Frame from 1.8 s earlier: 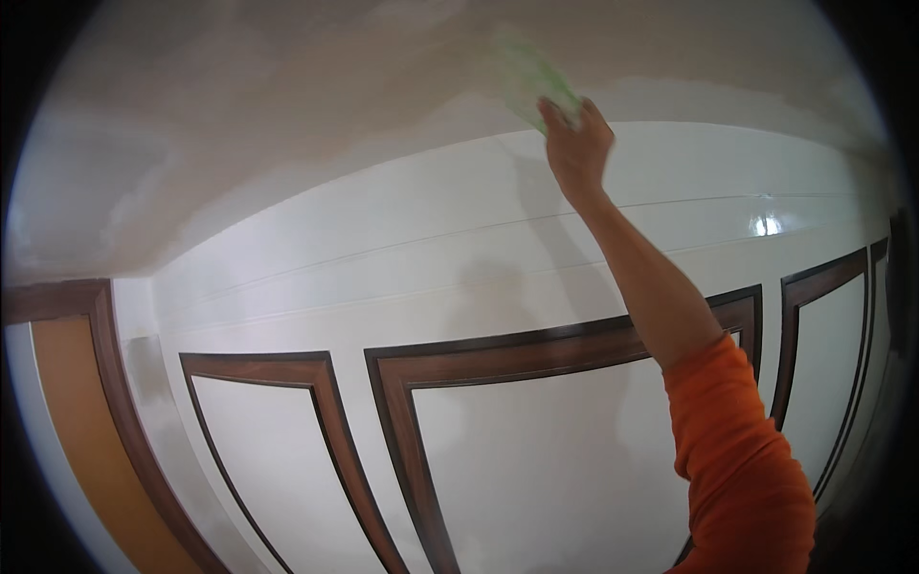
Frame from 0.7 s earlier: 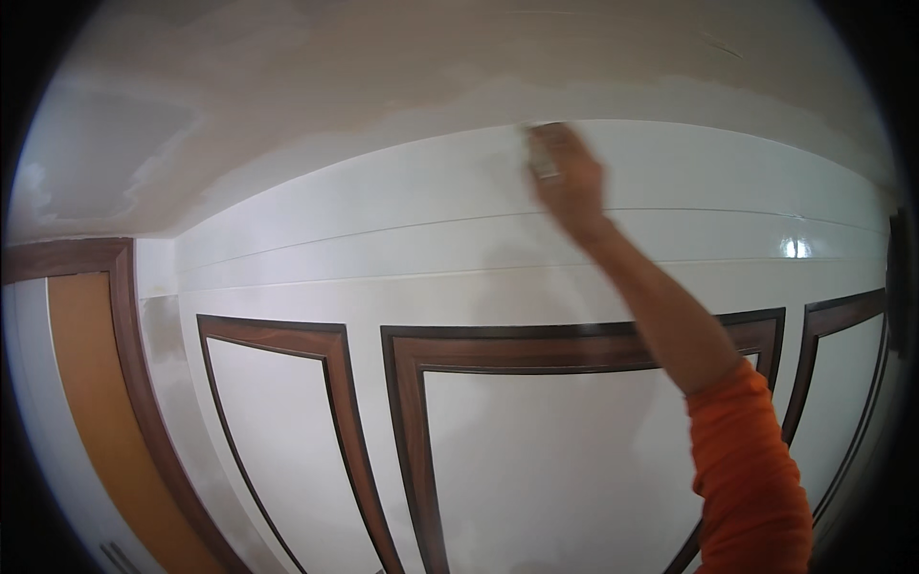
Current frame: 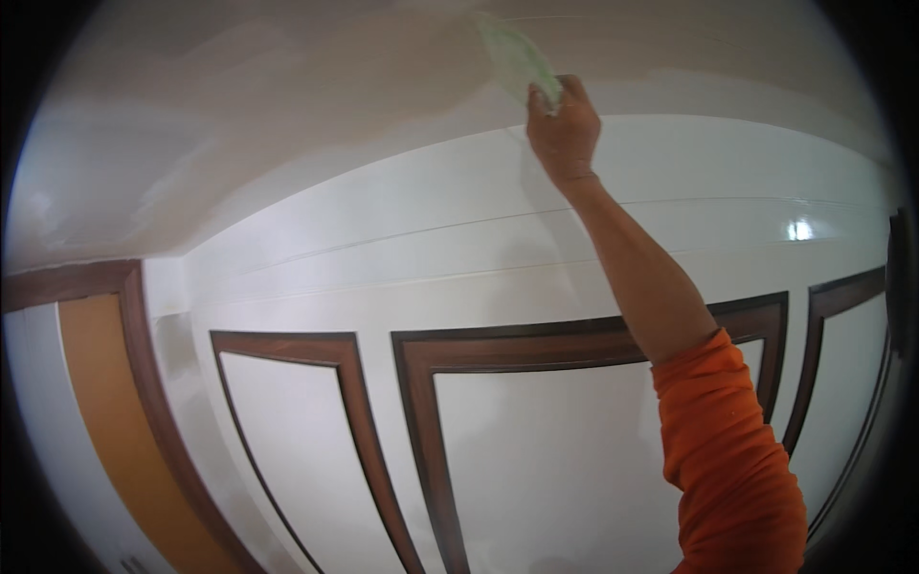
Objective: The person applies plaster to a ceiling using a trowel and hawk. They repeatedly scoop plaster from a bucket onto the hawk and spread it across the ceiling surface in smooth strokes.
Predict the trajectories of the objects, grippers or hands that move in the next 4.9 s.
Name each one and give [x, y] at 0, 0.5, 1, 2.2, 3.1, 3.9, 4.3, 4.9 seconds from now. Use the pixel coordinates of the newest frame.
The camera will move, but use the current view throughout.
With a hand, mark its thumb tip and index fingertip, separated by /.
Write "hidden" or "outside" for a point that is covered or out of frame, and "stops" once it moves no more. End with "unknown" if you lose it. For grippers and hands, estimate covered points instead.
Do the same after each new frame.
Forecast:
green plastic plaster scraper: [518, 62] [657, 246] [638, 430] [599, 439] [625, 53] [555, 107] [631, 49] [558, 109]
plaster-covered red scraper: hidden [450, 486] [578, 447] [556, 452] hidden hidden hidden hidden
left hand: outside [438, 505]/[438, 484] [550, 454]/[561, 442] [531, 467]/[533, 458] outside outside outside outside
right hand: [532, 90]/[539, 82] [683, 249]/[667, 229] [635, 407]/[620, 389] [600, 472]/[586, 466] [634, 110]/[655, 75] [551, 121]/[571, 98] [598, 87]/[636, 68] [554, 126]/[580, 99]

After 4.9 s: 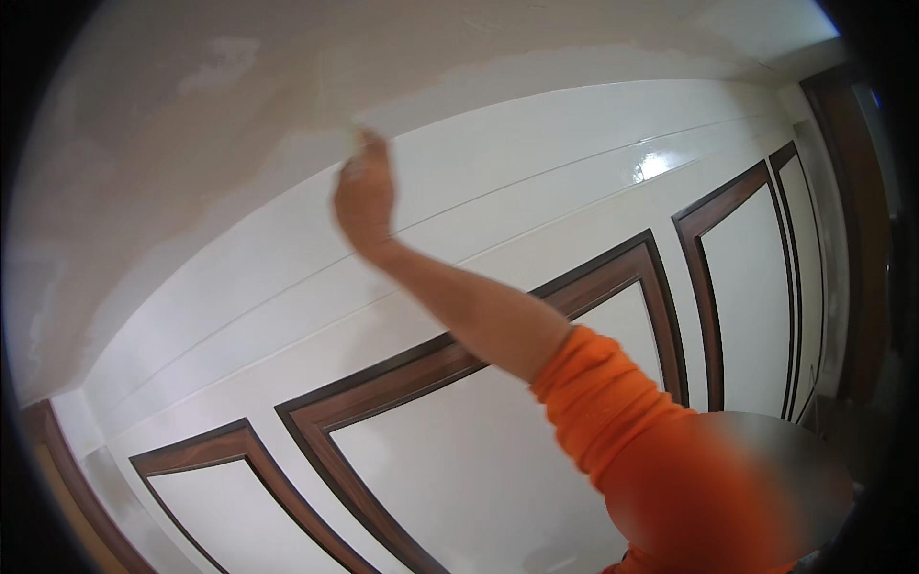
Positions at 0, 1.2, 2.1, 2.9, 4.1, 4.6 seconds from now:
green plastic plaster scraper: [355, 139] [473, 39] [451, 116] [522, 42] [158, 286] [208, 270]
right hand: [355, 157]/[375, 122] [415, 89]/[449, 62] [417, 136]/[431, 127] [484, 67]/[516, 54] [183, 293]/[156, 282] [229, 281]/[220, 270]

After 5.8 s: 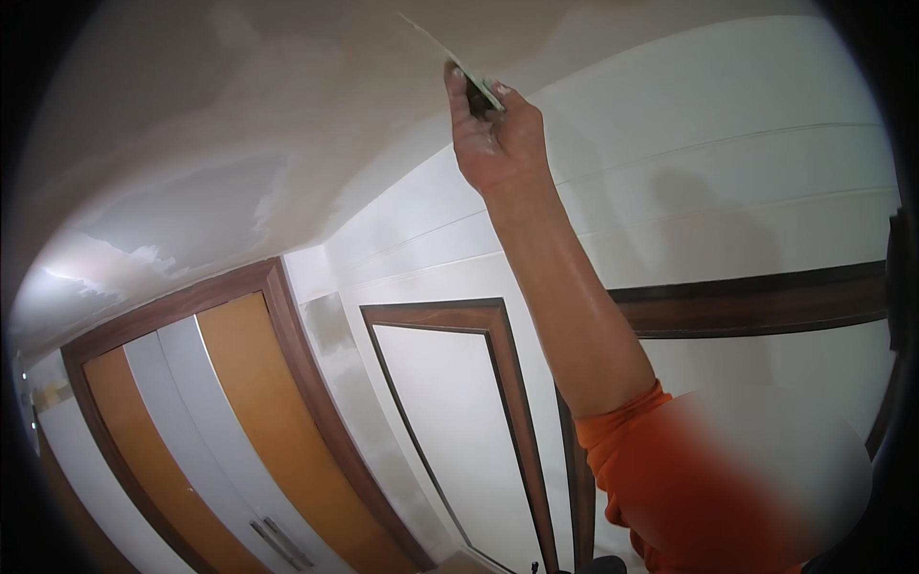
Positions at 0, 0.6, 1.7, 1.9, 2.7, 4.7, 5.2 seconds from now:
green plastic plaster scraper: [459, 66] [596, 125] [566, 232] [450, 98] [538, 82] [567, 70] [578, 56]
left hand: outside [446, 562]/[454, 560] outside outside outside unknown
right hand: [484, 91]/[466, 82] [602, 200]/[600, 177] [605, 250]/[554, 228] [490, 110]/[431, 118] [546, 112]/[510, 97] [583, 101]/[540, 89] [593, 78]/[545, 71]

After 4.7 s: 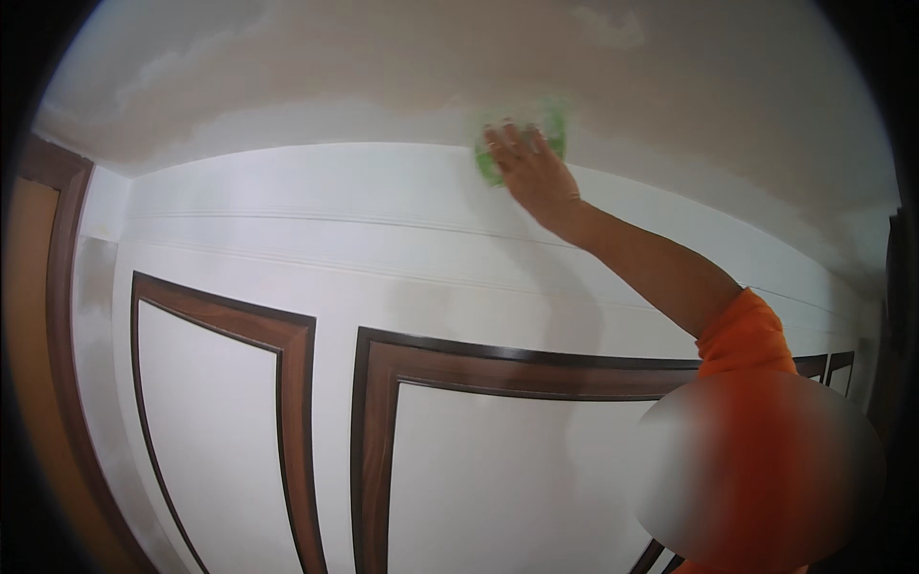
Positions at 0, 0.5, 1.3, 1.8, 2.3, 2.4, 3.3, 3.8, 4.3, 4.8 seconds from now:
green plastic plaster scraper: [520, 138] [533, 134] [341, 79] [444, 108] [465, 73] [503, 105] [419, 84] [558, 165] [681, 173] [597, 142]
right hand: [512, 165]/[487, 138] [529, 155]/[501, 129] [368, 119]/[339, 98] [446, 145]/[426, 124] [482, 115]/[463, 95] [517, 142]/[498, 123] [444, 90]/[432, 81] [539, 181]/[546, 173] [656, 198]/[677, 179] [613, 172]/[593, 148]

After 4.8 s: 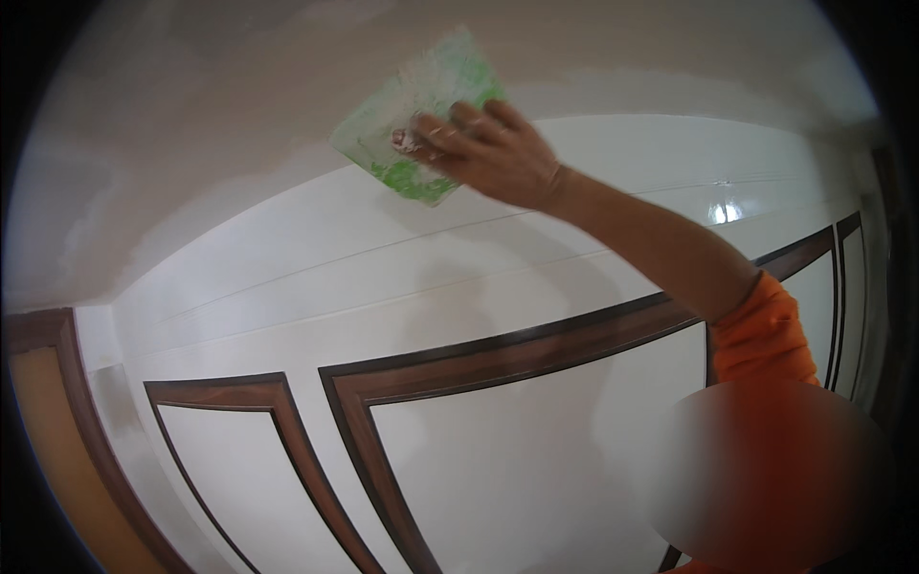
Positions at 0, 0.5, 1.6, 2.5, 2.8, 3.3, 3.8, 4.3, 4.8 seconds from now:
green plastic plaster scraper: [422, 122] [441, 43] [327, 84] [340, 78] [499, 67] [301, 159] [436, 72] [503, 165] [233, 156]
right hand: [462, 143]/[414, 135] [458, 90]/[425, 65] [376, 112]/[328, 97] [380, 96]/[328, 86] [535, 91]/[483, 69] [339, 179]/[301, 171] [475, 100]/[426, 89] [518, 190]/[503, 161] [246, 149]/[244, 149]

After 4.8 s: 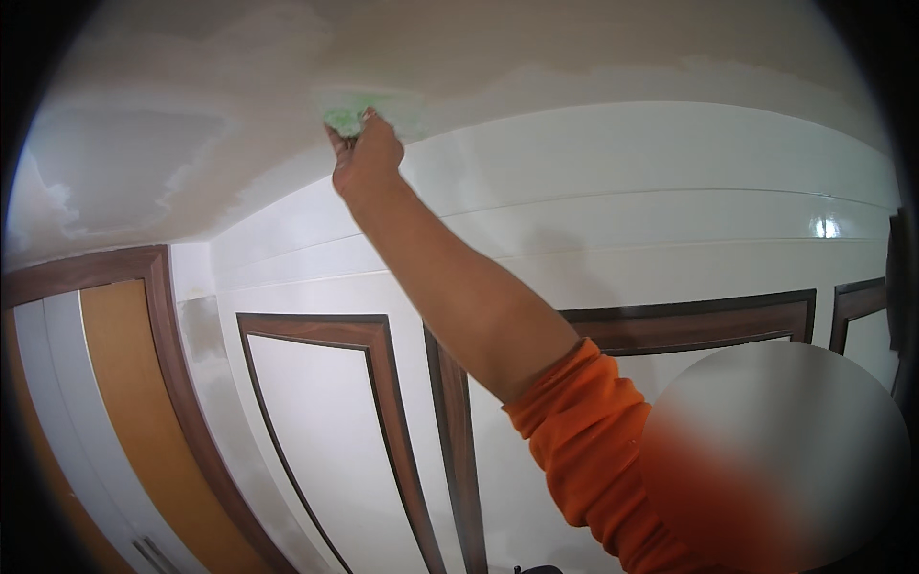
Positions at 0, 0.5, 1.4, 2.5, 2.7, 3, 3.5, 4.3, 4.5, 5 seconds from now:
green plastic plaster scraper: [368, 115] [520, 109] [693, 69] [785, 132] [756, 77] [794, 137] [716, 94] [672, 71] [702, 94] [744, 99]
left hand: outside outside [429, 565]/[425, 552] [429, 566]/[425, 555] [425, 566]/[422, 555] outside/[421, 565] outside/[419, 567] stops
right hand: [382, 109]/[378, 109] [545, 127]/[533, 115] [708, 95]/[677, 69] [790, 129]/[784, 130] [774, 72]/[768, 72] [798, 124]/[795, 120] [722, 79]/[718, 78] [672, 83]/[667, 85] [697, 80]/[690, 80] [725, 103]/[720, 102]

